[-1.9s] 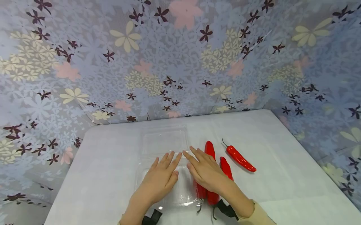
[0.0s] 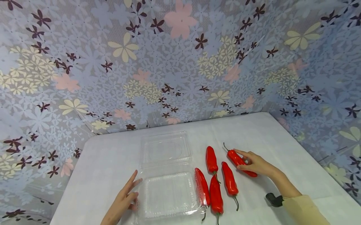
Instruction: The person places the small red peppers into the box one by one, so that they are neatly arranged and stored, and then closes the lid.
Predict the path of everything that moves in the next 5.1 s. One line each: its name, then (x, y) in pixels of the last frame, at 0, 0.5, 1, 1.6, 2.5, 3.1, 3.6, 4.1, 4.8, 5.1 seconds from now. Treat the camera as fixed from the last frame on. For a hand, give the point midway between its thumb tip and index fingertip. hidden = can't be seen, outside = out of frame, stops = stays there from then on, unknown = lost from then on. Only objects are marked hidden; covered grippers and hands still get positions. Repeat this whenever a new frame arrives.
long red pepper: (241, 163) (243, 161) (242, 146) (213, 145) (164, 179) (162, 200) (165, 205) (165, 204) (159, 210) (159, 210)
right hand: (240, 159) (242, 154) (242, 138) (216, 135) (169, 170) (167, 195) (169, 202) (169, 204) (176, 155) (197, 138)

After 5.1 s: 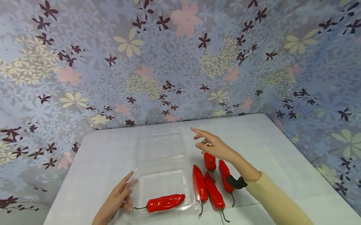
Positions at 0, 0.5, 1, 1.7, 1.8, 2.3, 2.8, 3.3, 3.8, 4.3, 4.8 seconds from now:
red pepper: (226, 176) (226, 176) (226, 176) (227, 176) (227, 176) (226, 177) (228, 167) (227, 161) (219, 156) (214, 153) (211, 154)
right hand: (197, 138) (202, 153) (229, 160) (225, 170) (225, 170) (225, 170) (229, 160) (228, 153) (221, 148) (216, 145) (215, 146)

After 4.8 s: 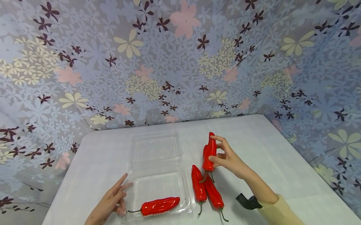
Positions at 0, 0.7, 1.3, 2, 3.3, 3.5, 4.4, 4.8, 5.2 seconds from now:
red pepper: (210, 153) (232, 171) (229, 174) (228, 175) (237, 168) (225, 157) (165, 180) (162, 201) (164, 199)
right hand: (214, 146) (231, 162) (230, 161) (229, 175) (232, 160) (221, 150) (159, 178) (157, 200) (159, 199)

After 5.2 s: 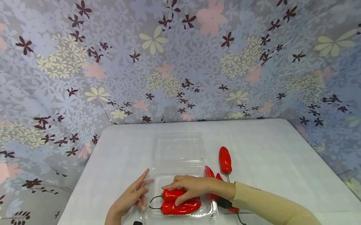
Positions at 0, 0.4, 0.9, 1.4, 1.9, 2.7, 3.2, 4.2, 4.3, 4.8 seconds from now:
red pepper: (178, 196) (178, 196) (186, 196) stops
short red pepper: (225, 160) (225, 160) (225, 160) (225, 160) (226, 162) (244, 168) (243, 167) (245, 166) (245, 163) (238, 144)
right hand: (174, 196) (174, 195) (191, 168) (216, 137) (220, 152) (243, 168) (241, 166) (243, 165) (244, 162) (236, 143)

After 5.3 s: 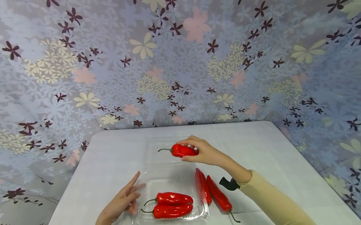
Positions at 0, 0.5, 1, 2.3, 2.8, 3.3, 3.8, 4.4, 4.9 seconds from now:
short red pepper: (184, 151) (165, 175) (167, 187) (172, 176) stops
red pepper: (203, 186) (203, 186) (203, 186) (203, 186) (203, 186) (204, 188) (204, 188) (207, 184) (211, 166)
clear plastic box with hinged lid: (170, 178) (170, 178) (170, 178) (169, 178) (163, 181) (156, 181) stops
left hand: (145, 182) (145, 182) (145, 182) (145, 181) (134, 184) (125, 184) (124, 184) (124, 184) (127, 183)
right hand: (184, 152) (167, 176) (169, 187) (174, 175) (201, 158) (204, 189) (206, 190) (207, 186) (211, 167)

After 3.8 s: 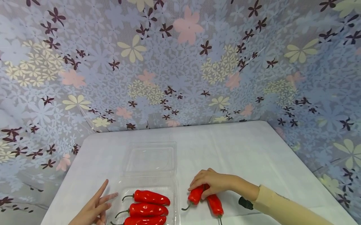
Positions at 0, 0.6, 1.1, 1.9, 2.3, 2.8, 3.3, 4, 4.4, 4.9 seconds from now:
red pepper: (197, 192) (200, 188) (204, 170) (168, 181) (164, 192) stops
clear plastic box with hinged lid: (149, 185) (149, 185) (150, 184) (159, 177) stops
left hand: (115, 189) (116, 189) (118, 188) (134, 182) (136, 183) stops
right hand: (199, 194) (201, 190) (204, 171) (169, 182) (163, 192) (161, 196) (161, 196) (185, 174) (204, 180) (211, 189)

